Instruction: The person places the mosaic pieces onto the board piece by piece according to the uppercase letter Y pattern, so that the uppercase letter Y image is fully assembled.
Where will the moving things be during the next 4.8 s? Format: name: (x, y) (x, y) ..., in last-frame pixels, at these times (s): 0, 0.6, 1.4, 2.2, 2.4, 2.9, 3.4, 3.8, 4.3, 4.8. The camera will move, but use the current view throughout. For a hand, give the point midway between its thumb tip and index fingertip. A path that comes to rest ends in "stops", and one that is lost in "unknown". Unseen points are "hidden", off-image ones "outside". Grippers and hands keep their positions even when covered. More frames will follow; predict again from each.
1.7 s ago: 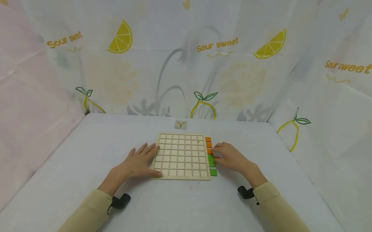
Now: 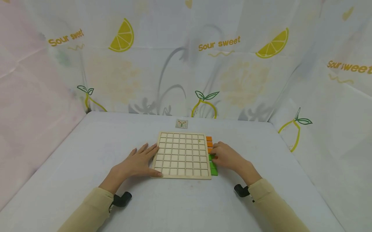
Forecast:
green square mosaic tile: (212, 157) (212, 156) (210, 153) (203, 152) (201, 152) (197, 153) (192, 157) (189, 160) (185, 162) (183, 164)
right hand: (209, 158) (210, 158) (207, 155) (200, 153) (198, 153) (193, 155) (189, 158) (185, 162) (182, 164) (180, 164)

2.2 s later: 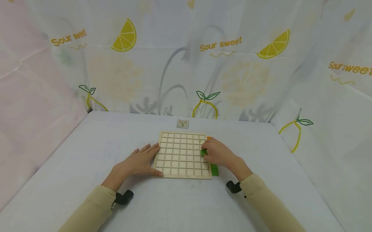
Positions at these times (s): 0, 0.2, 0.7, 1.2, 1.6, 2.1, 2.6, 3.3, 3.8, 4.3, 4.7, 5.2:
green square mosaic tile: (204, 152) (202, 152) (198, 153) (193, 157) (190, 159) (186, 161) (184, 163) stops
right hand: (201, 153) (199, 153) (194, 155) (190, 158) (186, 162) (183, 164) (181, 164) (181, 165) (182, 165) (184, 163) (189, 162) (193, 162)

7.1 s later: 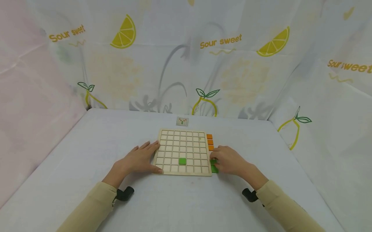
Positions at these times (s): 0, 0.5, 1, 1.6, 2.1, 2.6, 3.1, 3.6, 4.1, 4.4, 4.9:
green square mosaic tile: (214, 163) (214, 162) (214, 161) (213, 158) (208, 156) (201, 153) (196, 151) (193, 151) (187, 152) (185, 152) (183, 153)
right hand: (210, 164) (210, 163) (211, 163) (209, 159) (204, 157) (198, 154) (193, 153) (189, 153) (184, 154) (182, 154) (180, 155)

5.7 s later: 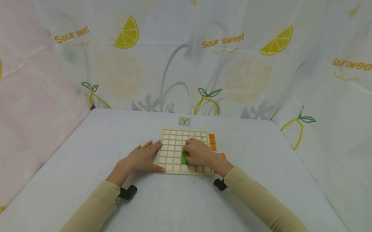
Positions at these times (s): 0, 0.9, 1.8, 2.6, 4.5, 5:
right hand: (183, 155) (188, 154) (200, 156) (207, 159) (213, 170) (213, 169)

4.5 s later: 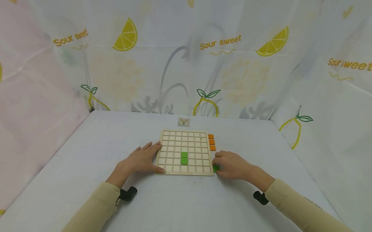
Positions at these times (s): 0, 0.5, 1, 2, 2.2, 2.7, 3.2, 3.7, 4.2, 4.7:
green square mosaic tile: (216, 168) (216, 167) (216, 163) (211, 157) (210, 156) (206, 154) (200, 151) (198, 150) (195, 148) (192, 146)
right hand: (212, 170) (213, 170) (213, 166) (207, 160) (206, 159) (203, 155) (196, 153) (195, 151) (191, 150) (187, 148)

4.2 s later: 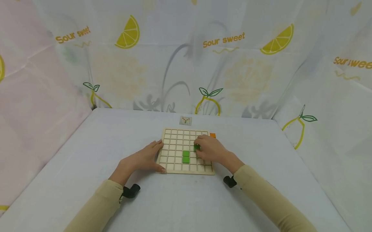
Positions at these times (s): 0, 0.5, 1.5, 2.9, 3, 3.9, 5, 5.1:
green square mosaic tile: (197, 147) (193, 145) (187, 146) stops
right hand: (192, 149) (189, 147) (183, 147) (186, 148) (186, 148) (195, 149) (204, 147) (205, 147)

